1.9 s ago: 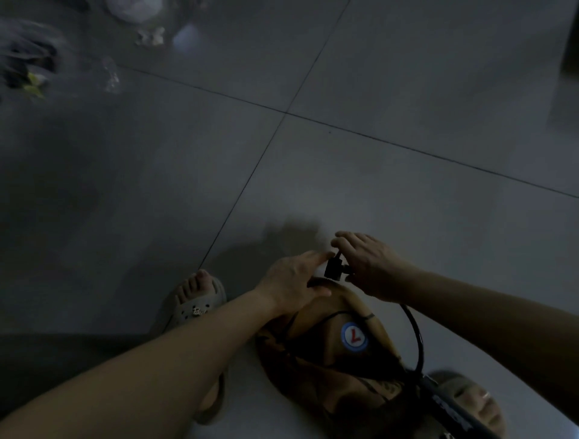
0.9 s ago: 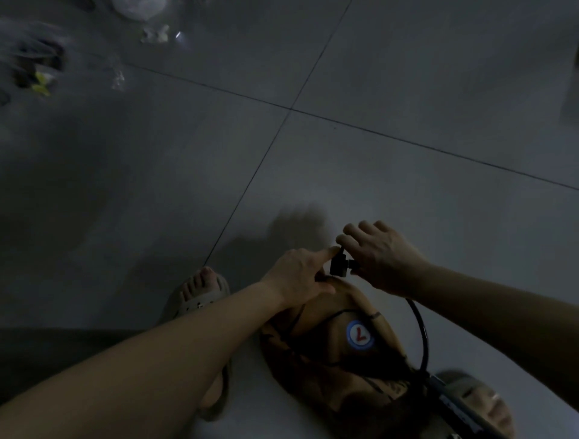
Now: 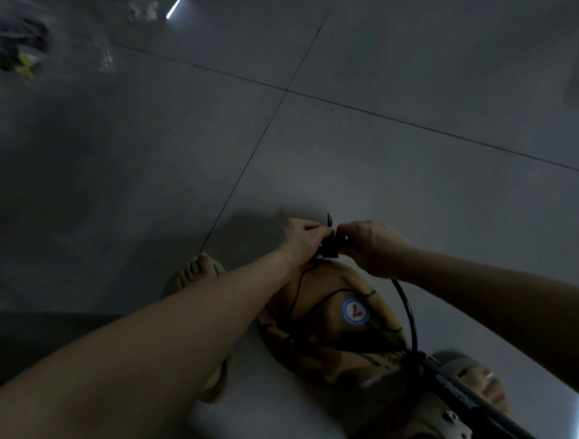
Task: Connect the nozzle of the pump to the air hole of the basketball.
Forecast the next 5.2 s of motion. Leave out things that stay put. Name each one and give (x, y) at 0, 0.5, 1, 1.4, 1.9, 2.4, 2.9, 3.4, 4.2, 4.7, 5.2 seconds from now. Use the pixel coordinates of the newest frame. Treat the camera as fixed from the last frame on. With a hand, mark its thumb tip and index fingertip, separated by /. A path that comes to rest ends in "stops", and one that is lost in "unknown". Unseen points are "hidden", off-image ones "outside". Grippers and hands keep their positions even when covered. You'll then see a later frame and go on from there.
left hand: (332, 228)/(333, 235) (331, 220)/(333, 223) (322, 269)/(317, 238) (317, 261)/(317, 250) (316, 256)/(317, 248) (317, 263)/(325, 228) (326, 267)/(322, 237) (331, 266)/(326, 241) (331, 268)/(326, 246) (329, 266)/(327, 241) (329, 264)/(327, 239)
right hand: (338, 243)/(334, 240) (336, 241)/(332, 232) (348, 242)/(340, 241) (344, 238)/(343, 238) (342, 243)/(338, 241) (341, 246)/(332, 241) (340, 247)/(335, 249) (337, 212)/(343, 245) (335, 218)/(339, 259) (343, 227)/(339, 247) (346, 231)/(340, 243)

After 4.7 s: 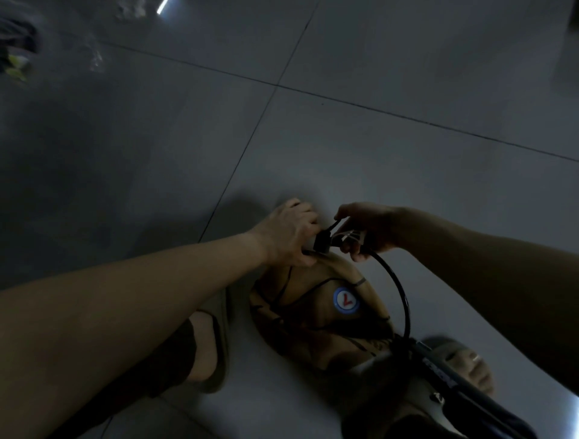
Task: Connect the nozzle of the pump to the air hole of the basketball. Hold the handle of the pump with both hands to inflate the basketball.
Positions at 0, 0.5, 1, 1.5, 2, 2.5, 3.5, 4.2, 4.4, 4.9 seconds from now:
orange basketball: (319, 308) (319, 308) (319, 307) (319, 312) outside stops
black floor pump with T-handle: (463, 394) (463, 394) (463, 394) (463, 394) (463, 394) (468, 409) (466, 388) outside (490, 406) (505, 414)
left hand: (321, 258)/(319, 234) (321, 256)/(319, 232) (317, 253)/(317, 231) (319, 256)/(320, 226) (380, 291)/(384, 232) outside outside/(508, 416) outside outside outside
right hand: (334, 219)/(331, 239) (337, 223)/(332, 235) (339, 230)/(333, 238) (347, 230)/(348, 245) (469, 270)/(476, 244) outside outside outside outside outside

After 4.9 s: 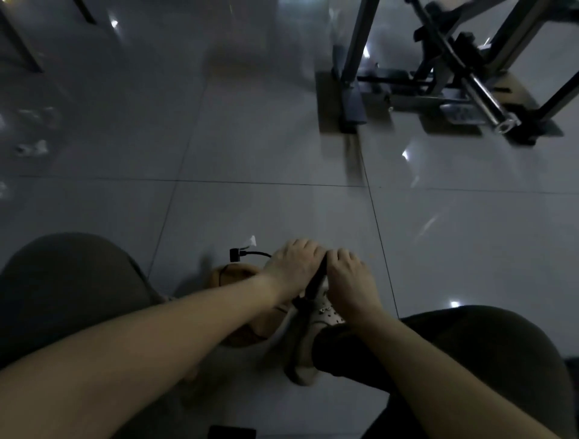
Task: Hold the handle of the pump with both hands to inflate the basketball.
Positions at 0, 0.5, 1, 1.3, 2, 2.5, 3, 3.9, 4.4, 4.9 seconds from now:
black floor pump with T-handle: (320, 273) (320, 277) (322, 285) (334, 238) (317, 295) (334, 234) (318, 294) (325, 274) (319, 289) (335, 240)
left hand: (319, 261)/(320, 257) (311, 270)/(309, 265) (313, 272)/(313, 267) (327, 224)/(326, 220) (305, 285)/(306, 278) (326, 216)/(325, 210) (308, 279)/(305, 278) (316, 263)/(313, 262) (309, 278)/(309, 275) (327, 226)/(324, 221)
right hand: (334, 273)/(329, 262) (330, 283)/(328, 277) (328, 283)/(326, 274) (346, 235)/(343, 227) (319, 292)/(322, 287) (348, 230)/(345, 218) (321, 293)/(322, 285) (334, 278)/(331, 271) (323, 291)/(324, 282) (344, 236)/(344, 231)

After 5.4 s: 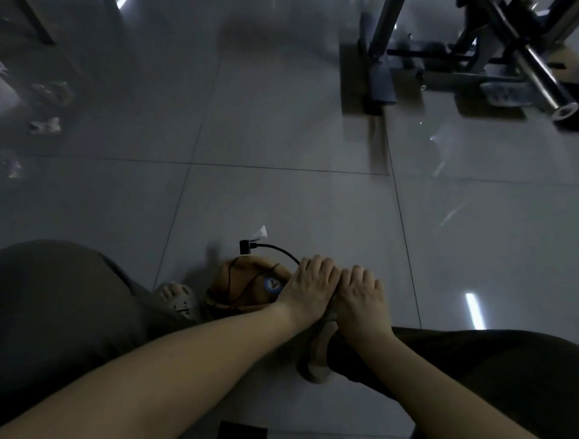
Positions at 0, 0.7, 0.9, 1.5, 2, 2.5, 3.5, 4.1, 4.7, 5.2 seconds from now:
black floor pump with T-handle: (336, 291) (347, 275) (339, 289) (343, 272) (337, 295) (341, 290) (338, 290) (343, 286) (339, 292) (337, 290)
left hand: (328, 283)/(330, 277) (341, 258)/(340, 256) (329, 279)/(327, 277) (333, 261)/(342, 254) (326, 289)/(325, 285) (332, 282)/(333, 277) (330, 281)/(329, 275) (335, 276)/(332, 272) (333, 280)/(334, 275) (332, 281)/(331, 278)
right hand: (344, 298)/(347, 292) (363, 273)/(360, 267) (352, 295)/(349, 292) (355, 274)/(353, 261) (348, 301)/(345, 299) (346, 295)/(344, 283) (342, 292)/(342, 283) (354, 293)/(352, 287) (345, 293)/(341, 282) (348, 298)/(347, 293)

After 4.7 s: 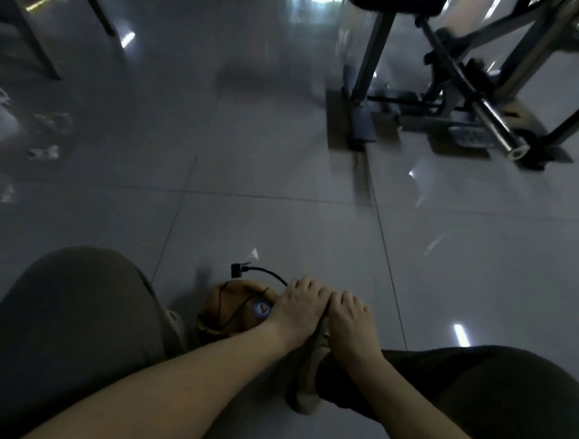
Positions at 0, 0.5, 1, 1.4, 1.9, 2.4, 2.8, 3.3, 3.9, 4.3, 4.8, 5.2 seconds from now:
black floor pump with T-handle: (327, 312) (325, 309) (323, 312) (340, 287) (321, 314) (339, 280) (329, 305) (328, 309) (337, 296) (332, 317) (340, 311) (338, 314)
left hand: (321, 301)/(321, 296) (320, 300)/(319, 298) (316, 304)/(317, 300) (337, 267)/(335, 260) (313, 308)/(316, 295) (334, 261)/(335, 258) (321, 290)/(321, 291) (322, 297)/(323, 290) (333, 284)/(333, 280) (330, 311)/(327, 304) (337, 296)/(333, 295) (333, 298)/(331, 299)
right hand: (332, 313)/(329, 302) (335, 317)/(334, 312) (325, 318)/(327, 306) (356, 282)/(356, 272) (326, 311)/(327, 305) (353, 283)/(354, 264) (338, 305)/(334, 305) (330, 318)/(333, 302) (355, 297)/(353, 287) (340, 322)/(339, 312) (347, 315)/(343, 305) (347, 316)/(348, 310)

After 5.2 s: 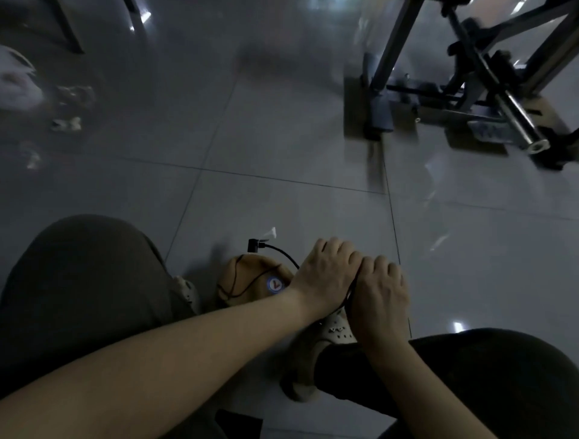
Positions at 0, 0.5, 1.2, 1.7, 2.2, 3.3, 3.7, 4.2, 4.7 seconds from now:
black floor pump with T-handle: (354, 283) (342, 292) (357, 265) (340, 296) (364, 271) (363, 273) (350, 285) (340, 296) (359, 279)
left hand: (350, 268)/(347, 270) (337, 283)/(338, 279) (358, 242)/(362, 239) (331, 292)/(333, 288) (359, 246)/(363, 244) (365, 258)/(366, 251) (344, 280)/(341, 279) (330, 292)/(332, 287) (357, 267)/(356, 264)
right hand: (362, 287)/(363, 281) (343, 295)/(346, 285) (368, 265)/(374, 257) (340, 297)/(346, 288) (379, 267)/(379, 257) (374, 276)/(372, 266) (361, 295)/(355, 289) (345, 302)/(343, 291) (366, 281)/(368, 270)

